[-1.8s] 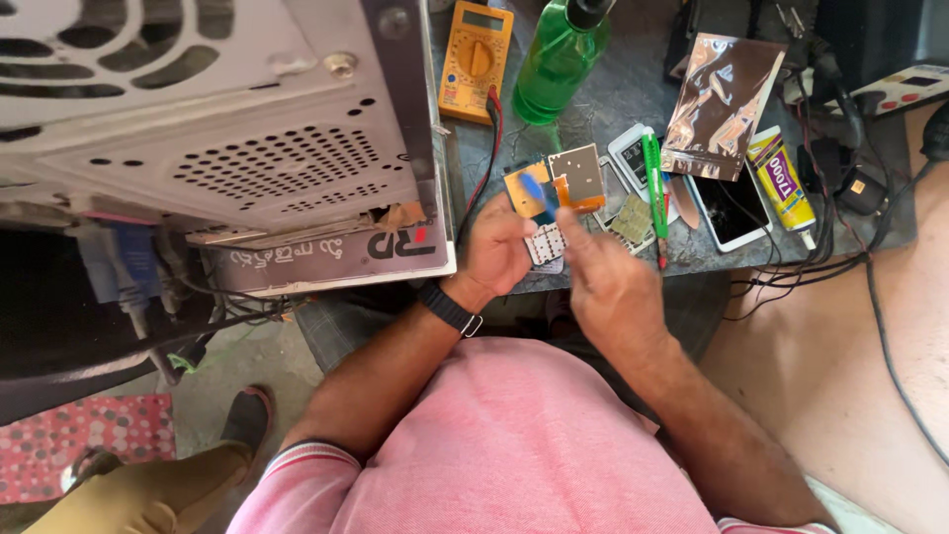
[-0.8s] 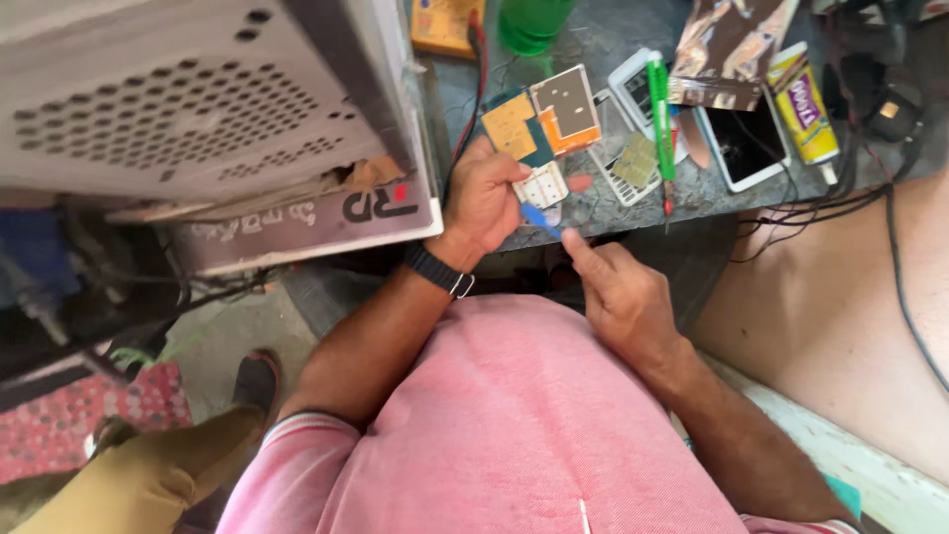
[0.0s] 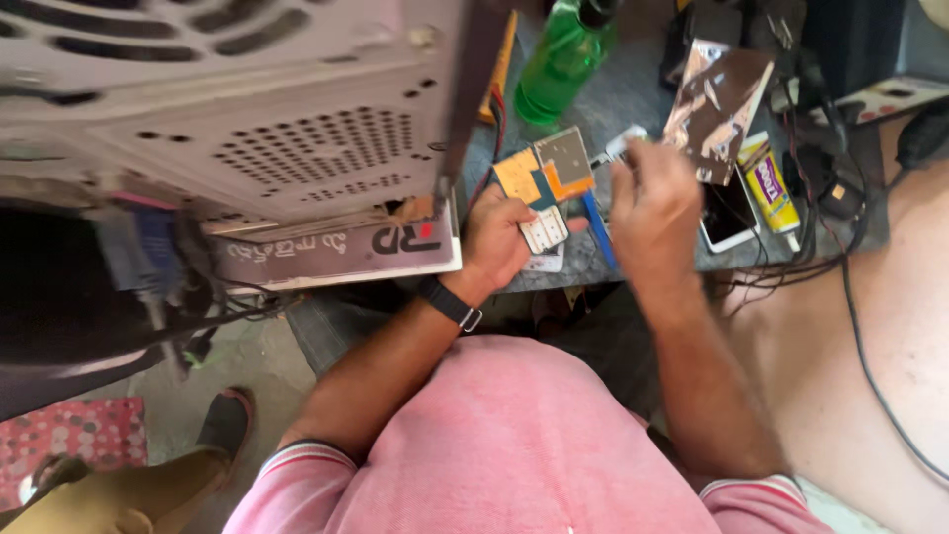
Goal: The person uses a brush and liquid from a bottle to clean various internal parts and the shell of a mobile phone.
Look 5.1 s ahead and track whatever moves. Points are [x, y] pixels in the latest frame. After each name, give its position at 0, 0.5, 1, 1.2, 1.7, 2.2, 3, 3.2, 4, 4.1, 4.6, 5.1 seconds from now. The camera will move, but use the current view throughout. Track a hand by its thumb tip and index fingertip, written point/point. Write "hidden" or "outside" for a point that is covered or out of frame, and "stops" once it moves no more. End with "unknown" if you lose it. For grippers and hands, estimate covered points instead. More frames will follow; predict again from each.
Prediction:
blue cleaning brush: [596, 225] [596, 225] [596, 225] [596, 225] [596, 225] [596, 225] [596, 225] [596, 225] [593, 235] [577, 245] [568, 253] [559, 248]
green spray bottle: [562, 62] [628, 9] [587, 305] [582, 297] [585, 273] [590, 284] [581, 34] [568, 68] stops
left hand: [532, 214]/[553, 155] [524, 207]/[547, 148] [525, 208]/[550, 155] [525, 209]/[547, 158] [527, 209]/[550, 152] [525, 207]/[549, 156] [531, 211]/[549, 151] [529, 211]/[548, 155] [522, 206]/[543, 152] [521, 205]/[544, 152] [523, 205]/[543, 154] [523, 192]/[538, 162]
right hand: [616, 161]/[627, 138] [625, 7]/outside [569, 314]/[589, 225] [565, 294]/[583, 224] [567, 261]/[603, 185] [569, 278]/[600, 208] [573, 2]/outside unknown

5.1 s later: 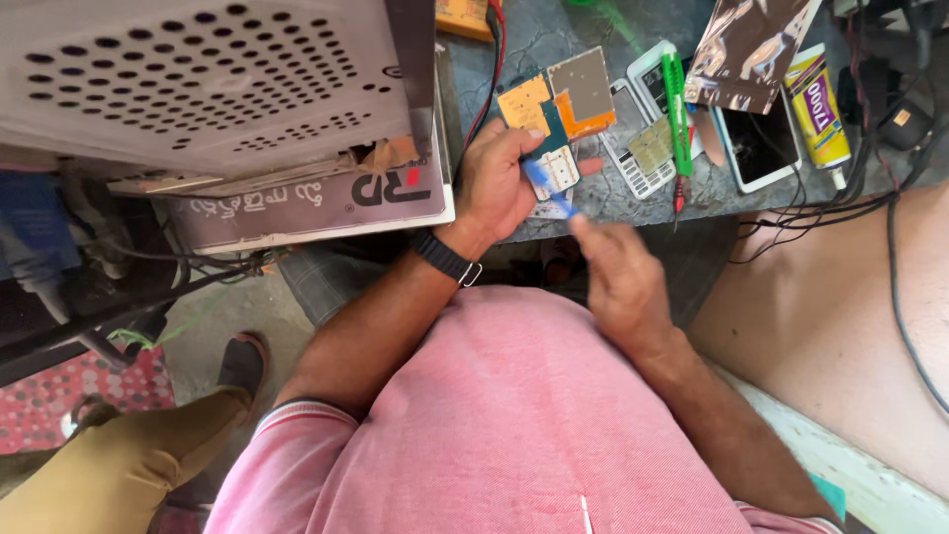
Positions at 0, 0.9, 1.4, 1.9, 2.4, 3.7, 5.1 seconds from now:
blue cleaning brush: [568, 211] [597, 218] [576, 217] [589, 195] [584, 168] [570, 129] [603, 173]
phone circuit board with screen and keypad: [544, 131] [543, 142] [545, 135] [542, 140] [548, 149] stops
left hand: [532, 138]/[552, 103] [530, 141]/[557, 103] [535, 140]/[558, 102] [532, 146]/[557, 110] [539, 165]/[565, 117] [542, 168]/[559, 123] [543, 168]/[574, 121]
right hand: [597, 249]/[583, 213] [618, 254]/[611, 226] [607, 251]/[594, 219] [601, 253]/[585, 224] [605, 216]/[597, 181] [583, 192]/[579, 151] [615, 226]/[611, 192]

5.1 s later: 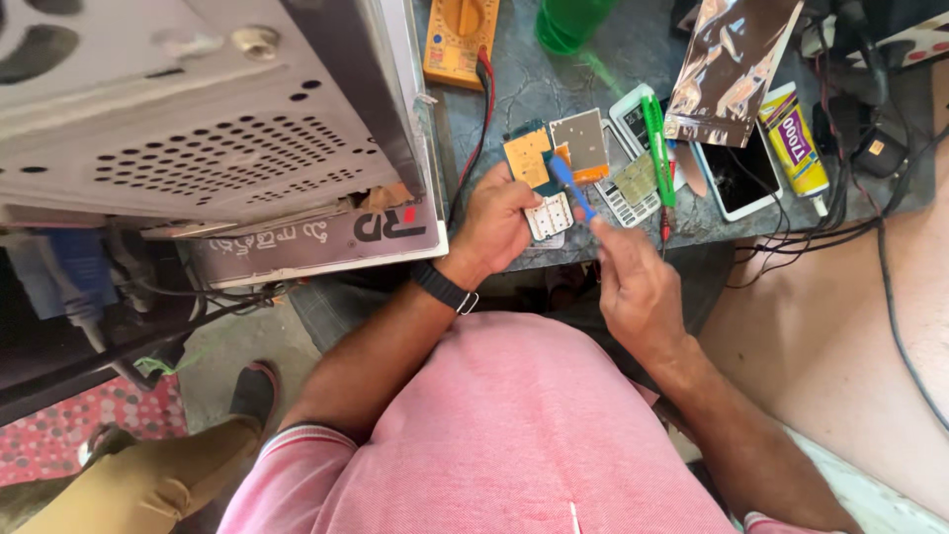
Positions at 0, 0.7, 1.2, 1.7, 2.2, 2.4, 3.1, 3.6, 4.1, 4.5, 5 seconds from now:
blue cleaning brush: [583, 203] [569, 231] [563, 259] [566, 211] [604, 184] [589, 174] [578, 227] [567, 256] [590, 317] [579, 343] [569, 237]
phone circuit board with screen and keypad: [543, 179] [537, 175] [532, 178] [538, 183] [541, 184] [542, 183] [535, 175] [535, 170] [544, 276] [553, 289] [539, 226]
left hand: [535, 196]/[563, 152] [523, 162]/[558, 142] [527, 178]/[556, 148] [535, 195]/[557, 151] [535, 200]/[561, 154] [535, 199]/[561, 156] [530, 179]/[558, 133] [525, 167]/[555, 132] [537, 264]/[565, 241] [546, 278]/[576, 258] [526, 216]/[551, 197]
right hand: [605, 249]/[598, 218] [592, 271]/[581, 241] [601, 288]/[585, 264] [589, 250]/[584, 221] [607, 236]/[602, 207] [607, 234]/[597, 200] [591, 277]/[583, 247] [602, 285]/[592, 257] [601, 365]/[590, 336] [606, 385]/[593, 354] [594, 283]/[581, 253]

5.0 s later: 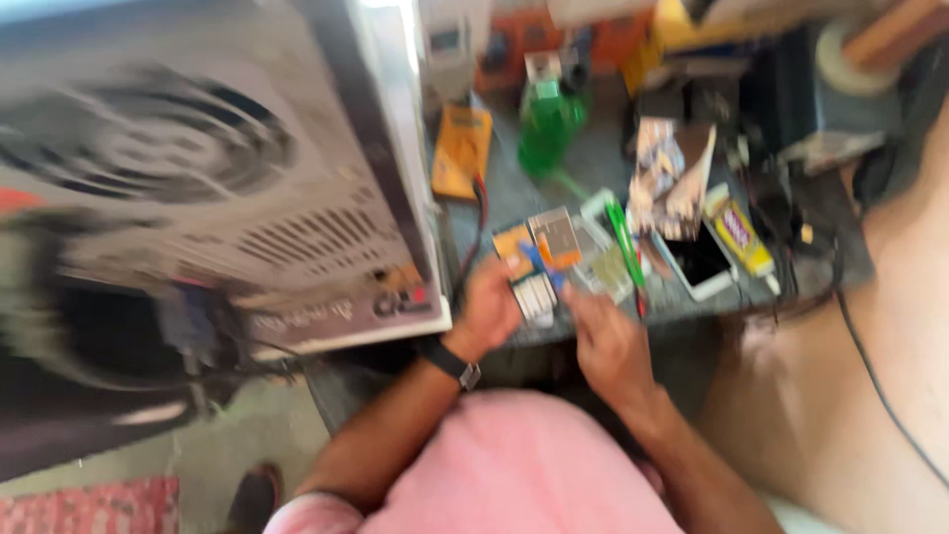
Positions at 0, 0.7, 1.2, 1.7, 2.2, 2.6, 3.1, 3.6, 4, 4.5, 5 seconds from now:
blue cleaning brush: [555, 276] [569, 260] [596, 147] [555, 262] [552, 261] [534, 221] [529, 223] [573, 213] [570, 272] [585, 198] [574, 203]
phone circuit board with screen and keypad: [528, 267] [524, 213] [522, 207] [515, 217] [522, 217] [523, 220] [524, 222] [527, 226] [520, 217] stops
left hand: [516, 258]/[538, 241] [511, 217]/[536, 178] [502, 203]/[534, 171] [491, 196]/[534, 177] [496, 200]/[539, 184] [516, 225]/[533, 191] [525, 231]/[539, 200] [525, 233]/[550, 195] [507, 209]/[536, 184] [495, 196]/[531, 176] [492, 191]/[533, 179]
right hand: [580, 318]/[566, 290] [586, 299]/[575, 272] [614, 183]/[613, 161] [574, 303]/[567, 274] [576, 291]/[568, 262] [557, 260]/[553, 228] [560, 254]/[555, 223] [593, 254]/[589, 220] [594, 295]/[592, 269] [598, 214]/[603, 194] [549, 211]/[550, 188]

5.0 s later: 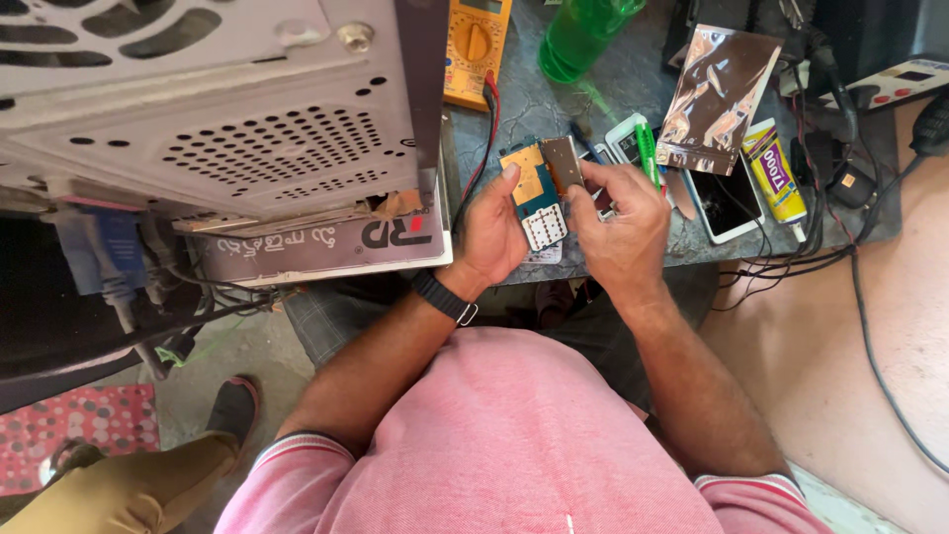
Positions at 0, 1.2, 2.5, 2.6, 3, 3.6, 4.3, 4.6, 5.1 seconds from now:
phone circuit board with screen and keypad: [538, 194] [533, 205] [585, 216] [600, 212] [557, 203] [548, 198] [549, 196] [549, 196] [583, 211]
left hand: [511, 163]/[555, 154] [517, 174]/[564, 164] [523, 226]/[546, 194] [527, 244]/[529, 203] [534, 289]/[512, 220] [521, 285]/[499, 199] [512, 280]/[495, 200] [511, 274]/[497, 201] [532, 245]/[525, 208]
right hand: [574, 189]/[578, 164] [609, 198]/[626, 174] [573, 251]/[585, 207] [586, 242]/[604, 199] [539, 226]/[565, 193] [533, 223]/[557, 190] [533, 220]/[558, 186] [536, 223]/[558, 187] [568, 241]/[589, 198]

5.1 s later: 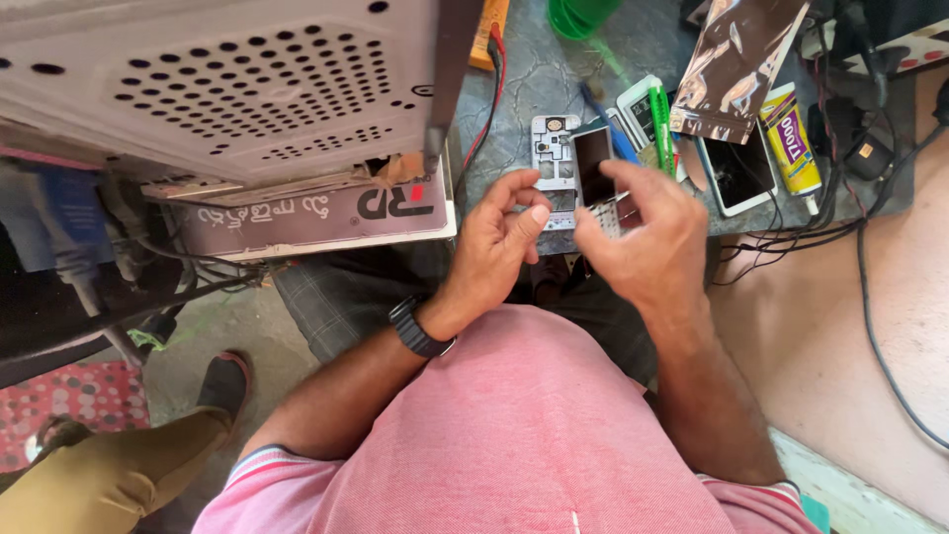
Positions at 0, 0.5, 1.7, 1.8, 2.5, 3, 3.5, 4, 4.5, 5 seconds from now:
phone circuit board with screen and keypad: [599, 178] [548, 252] [692, 190] [698, 202] [669, 199] [653, 186] [612, 190] [610, 191] [606, 194] [601, 192]
white phone inner housing: [555, 171] [555, 171] [575, 177] [574, 179] [545, 175] [559, 173] [578, 196] [589, 186] stops
left hand: [540, 215]/[532, 174] [530, 244]/[539, 236] [598, 192]/[540, 128] [604, 194]/[543, 112] [553, 179]/[563, 168] [529, 141]/[582, 144] [559, 180]/[593, 151] [570, 196]/[609, 136] [574, 208]/[610, 142] [573, 213]/[608, 142]
right hand: [581, 211]/[606, 164] [587, 198]/[606, 167] [666, 217]/[704, 196] [677, 224]/[715, 207] [685, 225]/[677, 195] [702, 195]/[646, 174] [597, 225]/[630, 181] [599, 227]/[628, 181] [598, 232]/[625, 187] [594, 236]/[615, 189]

